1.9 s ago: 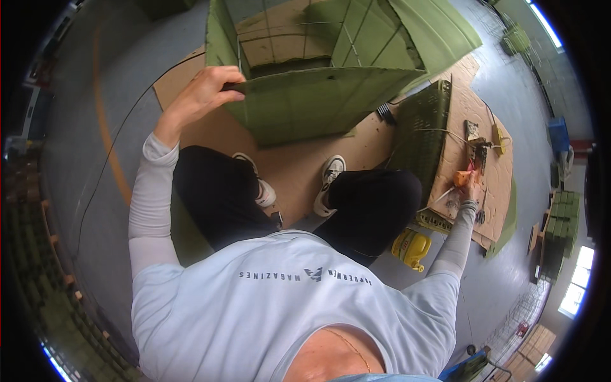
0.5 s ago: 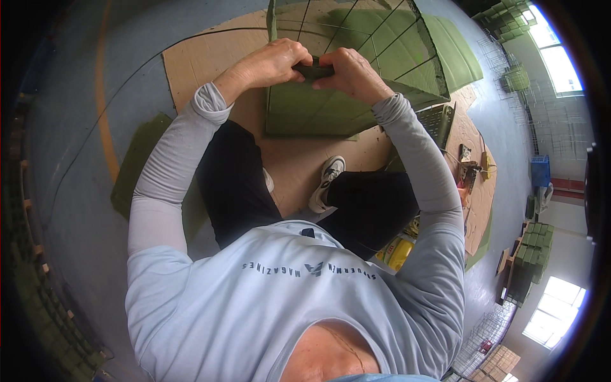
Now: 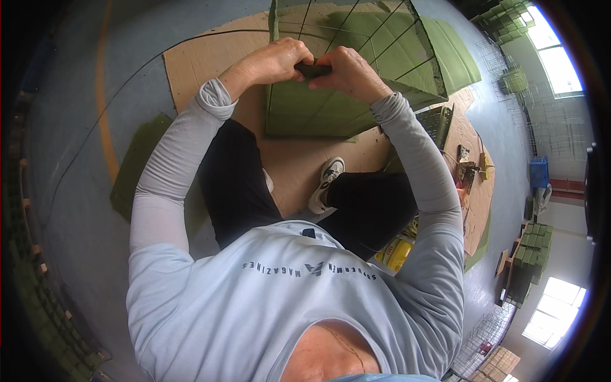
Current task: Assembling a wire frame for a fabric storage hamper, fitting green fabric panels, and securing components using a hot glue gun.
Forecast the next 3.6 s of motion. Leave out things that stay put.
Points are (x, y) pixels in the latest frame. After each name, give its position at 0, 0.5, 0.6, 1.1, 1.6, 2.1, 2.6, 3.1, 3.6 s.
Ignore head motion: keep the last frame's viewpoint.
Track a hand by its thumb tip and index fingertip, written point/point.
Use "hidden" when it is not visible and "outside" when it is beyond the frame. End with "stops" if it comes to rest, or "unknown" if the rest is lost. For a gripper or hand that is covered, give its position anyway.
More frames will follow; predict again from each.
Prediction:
left hand: (300, 78)/(305, 66) (296, 79)/(307, 64) (294, 79)/(306, 65) (304, 80)/(308, 65) (313, 85)/(306, 64) (322, 86)/(315, 55) (286, 72)/(287, 62) (273, 69)/(282, 60) (283, 70)/(306, 51)
right hand: (314, 85)/(318, 67) (305, 90)/(311, 64) (309, 93)/(315, 68) (359, 88)/(360, 72) (357, 87)/(359, 69) (352, 86)/(356, 73) (333, 78)/(333, 60) (326, 80)/(328, 68) (326, 80)/(326, 67)

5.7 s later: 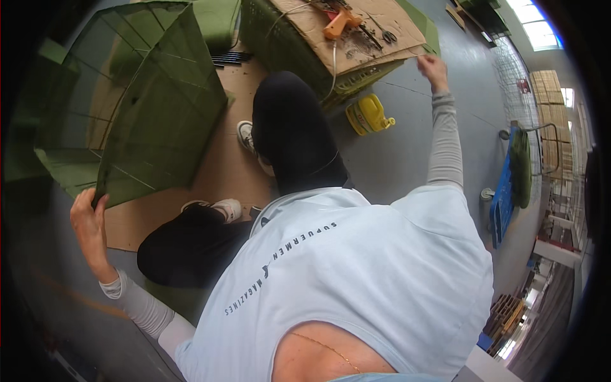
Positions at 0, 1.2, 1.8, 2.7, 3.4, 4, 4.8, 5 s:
green fabric wire-frame hamper: (138, 105) (112, 138) (113, 138) (116, 135) (114, 135) (121, 126) stops
left hand: (102, 196)/(95, 191) (110, 195)/(100, 190) (114, 191)/(103, 184) (117, 193)/(104, 182) (108, 192)/(96, 185) (120, 175)/(107, 165) (119, 165)/(108, 165) (120, 164)/(108, 170)
right hand: (413, 56)/(413, 60) (294, 24)/(286, 18) (121, 169)/(100, 155) (122, 168)/(113, 152) (141, 134)/(122, 120) (146, 102)/(136, 96) (155, 85)/(149, 73) (156, 89)/(151, 74)

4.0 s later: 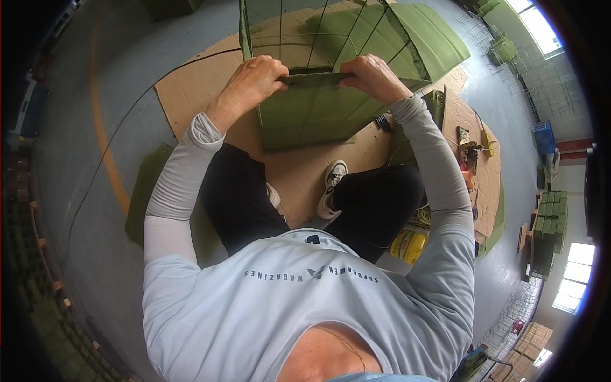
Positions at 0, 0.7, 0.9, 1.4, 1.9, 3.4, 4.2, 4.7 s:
green fabric wire-frame hamper: (322, 74) (323, 73) (323, 73) (321, 72) (322, 72) (327, 58) (334, 57) (335, 59)
left hand: (283, 92)/(283, 74) (291, 88)/(284, 76) (294, 89)/(280, 77) (292, 90)/(284, 74) (297, 93)/(295, 67) (261, 95)/(265, 79) (299, 83)/(300, 71) (320, 83)/(317, 70)
right hand: (349, 87)/(347, 74) (363, 87)/(368, 75) (361, 89)/(367, 78) (351, 88)/(358, 75) (344, 84)/(343, 66) (307, 90)/(317, 83) (315, 86)/(321, 78) (366, 83)/(373, 79)

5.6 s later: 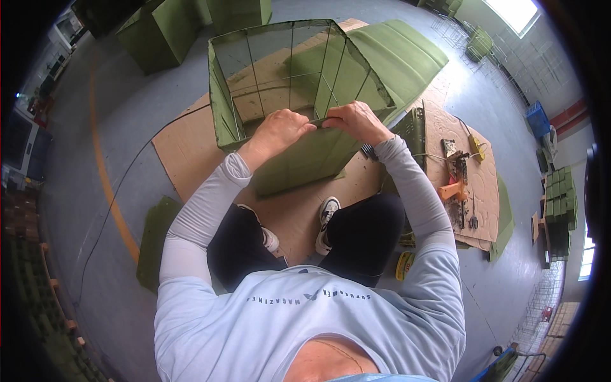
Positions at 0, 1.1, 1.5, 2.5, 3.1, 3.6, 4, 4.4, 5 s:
green fabric wire-frame hamper: (298, 105) (294, 108) (294, 103) (280, 80) (281, 95) (275, 92) (290, 97) (289, 97) (286, 90)
left hand: (315, 127)/(301, 128) (269, 142)/(266, 131) (224, 95)/(206, 82) (215, 100)/(201, 97) (217, 155)/(203, 160) (217, 159)/(200, 171) (233, 157)/(219, 170) (231, 164)/(217, 177) (223, 163)/(209, 173)
right hand: (326, 124)/(334, 120) (320, 128)/(329, 122) (379, 70)/(383, 70) (380, 94)/(381, 91) (360, 94)/(366, 89) (363, 83)/(365, 79) (382, 101)/(384, 103) (381, 136)/(385, 138) (381, 111)/(382, 116)

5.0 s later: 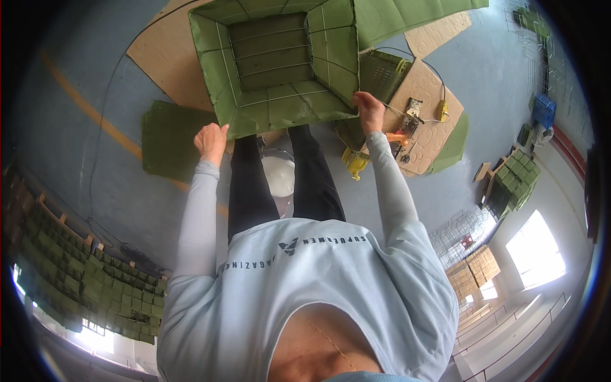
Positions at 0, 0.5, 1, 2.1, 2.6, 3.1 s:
left hand: (226, 126)/(216, 133) (337, 111)/(334, 110) (260, 85)/(263, 92) (221, 144)/(219, 129) (153, 147)/(151, 153) (251, 11)/outside
right hand: (354, 98)/(355, 97) (362, 159)/(358, 163) (387, 197)/(383, 200) (255, 128)/(252, 126) (348, 133)/(342, 141) (312, 114)/(306, 128)

